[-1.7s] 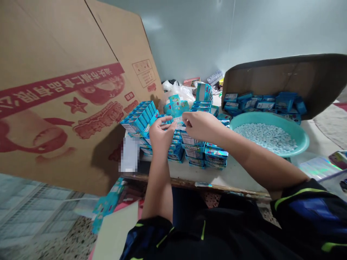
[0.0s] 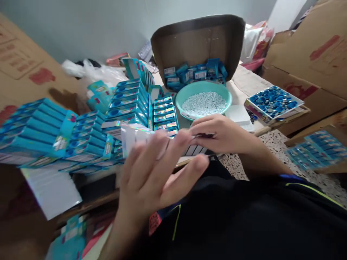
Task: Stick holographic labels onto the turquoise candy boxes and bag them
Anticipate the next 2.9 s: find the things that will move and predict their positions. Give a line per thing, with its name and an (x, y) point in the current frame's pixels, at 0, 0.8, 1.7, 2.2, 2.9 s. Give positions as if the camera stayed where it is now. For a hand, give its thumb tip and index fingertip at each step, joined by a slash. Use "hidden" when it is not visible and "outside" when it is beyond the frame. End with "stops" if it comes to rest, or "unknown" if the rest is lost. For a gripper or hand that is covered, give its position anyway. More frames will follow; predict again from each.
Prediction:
holographic label sheet with white backing: (157, 142) (124, 166) (133, 160) (170, 137) (210, 112)
small holographic label strip: hidden hidden (172, 139) (118, 140) (96, 115)
right hand: (192, 140)/(189, 143) (167, 142)/(173, 149) (170, 128)/(185, 141) unknown

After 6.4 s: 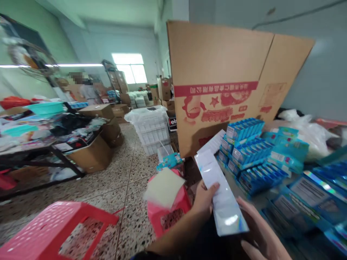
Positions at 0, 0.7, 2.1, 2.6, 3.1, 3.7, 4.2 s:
holographic label sheet with white backing: (220, 192) (237, 181) (236, 193) (346, 257) hidden outside outside
small holographic label strip: hidden hidden hidden (269, 170) (325, 161) (328, 163) (327, 172)
left hand: (219, 185)/(216, 180) (250, 223)/(256, 205) unknown
right hand: (240, 235)/(234, 204) (258, 217)/(253, 205) (271, 208)/(268, 207) unknown

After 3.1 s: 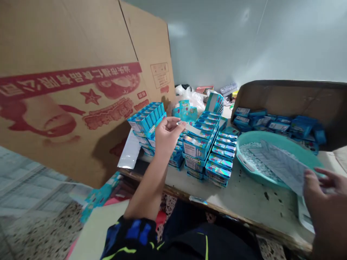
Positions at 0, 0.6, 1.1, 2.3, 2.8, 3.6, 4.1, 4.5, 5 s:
holographic label sheet with white backing: (282, 166) (246, 163) (246, 163) (246, 163) (246, 163) (272, 160) (276, 163) (300, 169) (284, 167)
small holographic label strip: (193, 129) (195, 129) (197, 135) (197, 138) (196, 133) (196, 137) stops
left hand: (187, 122)/(179, 121) (192, 123)/(186, 121) (191, 129)/(187, 131) unknown
right hand: (304, 170)/(310, 157) (202, 133)/(197, 139) (204, 139)/(200, 142) (205, 142)/(200, 143) (208, 140)/(199, 140) (298, 183)/(287, 176) (302, 185)/(300, 184) (290, 176)/(296, 179) (242, 207)/(244, 198)

